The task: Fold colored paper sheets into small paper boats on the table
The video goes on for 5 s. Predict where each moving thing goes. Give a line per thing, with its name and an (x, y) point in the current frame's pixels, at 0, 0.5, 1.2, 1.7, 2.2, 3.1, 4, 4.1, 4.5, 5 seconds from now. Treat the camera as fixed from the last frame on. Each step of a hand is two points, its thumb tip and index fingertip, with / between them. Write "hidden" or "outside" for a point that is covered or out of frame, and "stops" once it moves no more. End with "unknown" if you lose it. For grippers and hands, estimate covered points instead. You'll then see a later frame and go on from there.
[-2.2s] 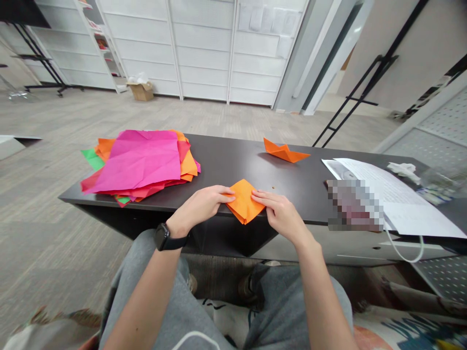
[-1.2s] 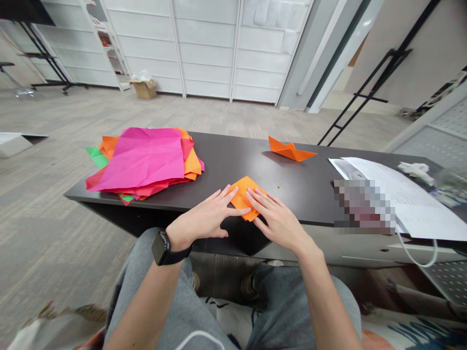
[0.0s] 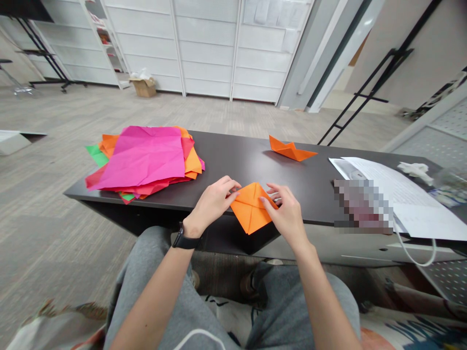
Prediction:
orange origami paper boat: (252, 207) (252, 208) (249, 210) (248, 210) (243, 167) (249, 200) (251, 197) (253, 197) (245, 190) (243, 191)
left hand: (237, 192)/(241, 191) (244, 210)/(251, 203) (231, 216)/(238, 209) (225, 213)/(230, 213) (235, 187)/(228, 186) (230, 215)/(239, 206) (239, 197)/(245, 198) (245, 205)/(251, 203) (238, 217)/(250, 198) (219, 217)/(223, 197)
right hand: (264, 196)/(263, 188) (257, 205)/(249, 194) (260, 213)/(251, 200) (268, 206)/(260, 201) (259, 201)/(262, 179) (262, 218)/(253, 203) (265, 197)/(259, 198) (265, 197)/(259, 199) (257, 212)/(248, 196) (263, 210)/(256, 202)

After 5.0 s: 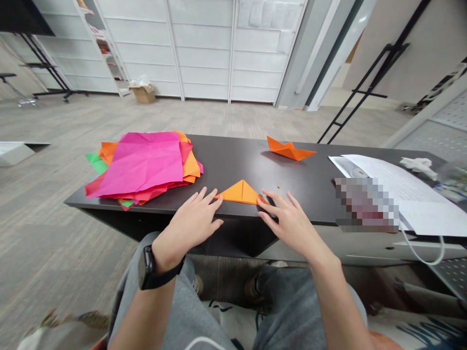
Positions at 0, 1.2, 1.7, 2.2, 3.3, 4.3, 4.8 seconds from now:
orange origami paper boat: (242, 193) (249, 196) (247, 200) (251, 187) (253, 205) (247, 204) (248, 203)
left hand: (218, 220)/(222, 200) (239, 213)/(242, 206) (233, 205)/(239, 200) (256, 197)/(242, 197) (237, 201)/(250, 199) (234, 240)/(256, 220) (230, 245)/(256, 220)
right hand: (262, 213)/(255, 205) (272, 199)/(273, 206) (257, 212)/(253, 207) (266, 201)/(259, 202) (269, 203)/(255, 192) (263, 216)/(246, 200) (262, 218)/(244, 200)

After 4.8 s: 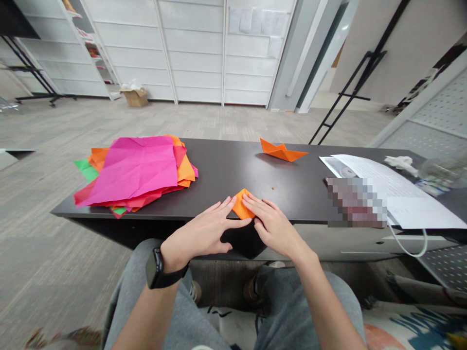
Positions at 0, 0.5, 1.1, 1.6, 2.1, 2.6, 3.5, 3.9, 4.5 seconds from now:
orange origami paper boat: (243, 205) (242, 201) (240, 203) (243, 206) (247, 209) (247, 209) (246, 227) (248, 226) (254, 225)
left hand: (226, 248)/(251, 222) (228, 242)/(250, 217) (240, 238)/(247, 222) (238, 211)/(241, 206) (238, 207)/(241, 201) (238, 208)/(239, 201) (242, 211)/(238, 206) (240, 209)/(235, 204) (243, 214)/(238, 204)
right hand: (257, 220)/(239, 202) (254, 217)/(242, 200) (252, 216)/(241, 207) (249, 214)/(244, 199) (261, 202)/(253, 203) (261, 205)/(253, 207) (264, 210)/(257, 213) (265, 207)/(259, 211) (269, 205)/(264, 208)

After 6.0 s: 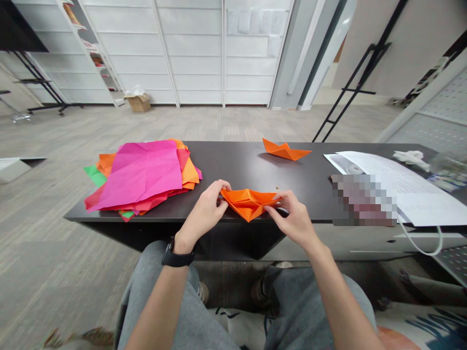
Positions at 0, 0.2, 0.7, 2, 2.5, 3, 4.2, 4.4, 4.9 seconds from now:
orange origami paper boat: (248, 203) (250, 200) (249, 198) (259, 196) (256, 193) (255, 206) (258, 190) (261, 192) (261, 194)
left hand: (222, 201)/(231, 194) (219, 199)/(224, 192) (230, 200)/(223, 183) (246, 202)/(231, 183) (240, 195)/(234, 188) (247, 210)/(244, 196) (261, 202)/(252, 200) (265, 206)/(257, 199) (265, 205)/(255, 201)
right hand: (266, 207)/(273, 202) (270, 201)/(280, 199) (273, 197)/(285, 199) (263, 202)/(266, 195) (284, 193)/(279, 185) (266, 201)/(258, 204) (276, 188)/(265, 191) (278, 190)/(268, 193) (277, 190)/(265, 195)

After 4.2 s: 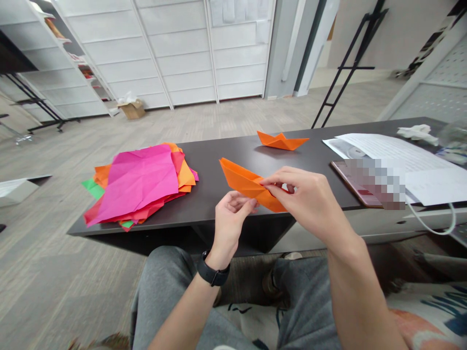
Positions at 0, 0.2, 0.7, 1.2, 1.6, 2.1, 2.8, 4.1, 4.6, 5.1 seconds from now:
orange origami paper boat: (252, 187) (256, 189) (256, 191) (256, 193) (258, 192) (260, 181) (255, 148) (254, 148) (241, 141) (241, 141)
left hand: (257, 199)/(248, 197) (261, 202)/(254, 196) (261, 201)/(251, 198) (263, 206)/(255, 195) (267, 205)/(261, 193) (260, 198)/(253, 187) (230, 197)/(229, 185) stops
right hand: (270, 183)/(259, 187) (272, 185)/(262, 190) (271, 185)/(259, 192) (274, 187)/(259, 184) (272, 190)/(264, 183) (286, 186)/(283, 184) (267, 152)/(265, 148) (268, 151)/(268, 145) (248, 144)/(253, 139) (258, 146)/(256, 133)

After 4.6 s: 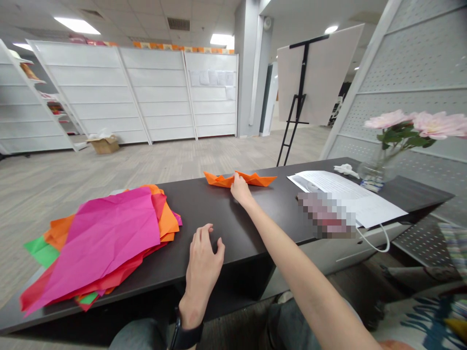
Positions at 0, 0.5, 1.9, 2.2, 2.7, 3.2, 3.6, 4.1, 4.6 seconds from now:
magenta paper sheet: (104, 238) (104, 238) (109, 233) (101, 210) (222, 252) (237, 266) (240, 250) (231, 234) (226, 239)
left hand: (216, 240)/(215, 228) (216, 239)/(215, 228) (120, 272)/(114, 261) (78, 253)/(82, 233) (212, 312)/(231, 276) (181, 323)/(206, 272) (206, 272)/(210, 261) (195, 257)/(191, 259) (198, 251)/(185, 234)
right hand: (228, 184)/(232, 179) (237, 185)/(234, 174) (245, 253)/(238, 239) (245, 253)/(238, 239) (249, 256)/(254, 227) (265, 263)/(253, 254) (267, 258)/(255, 250) (264, 243)/(264, 253) (263, 236)/(262, 223)

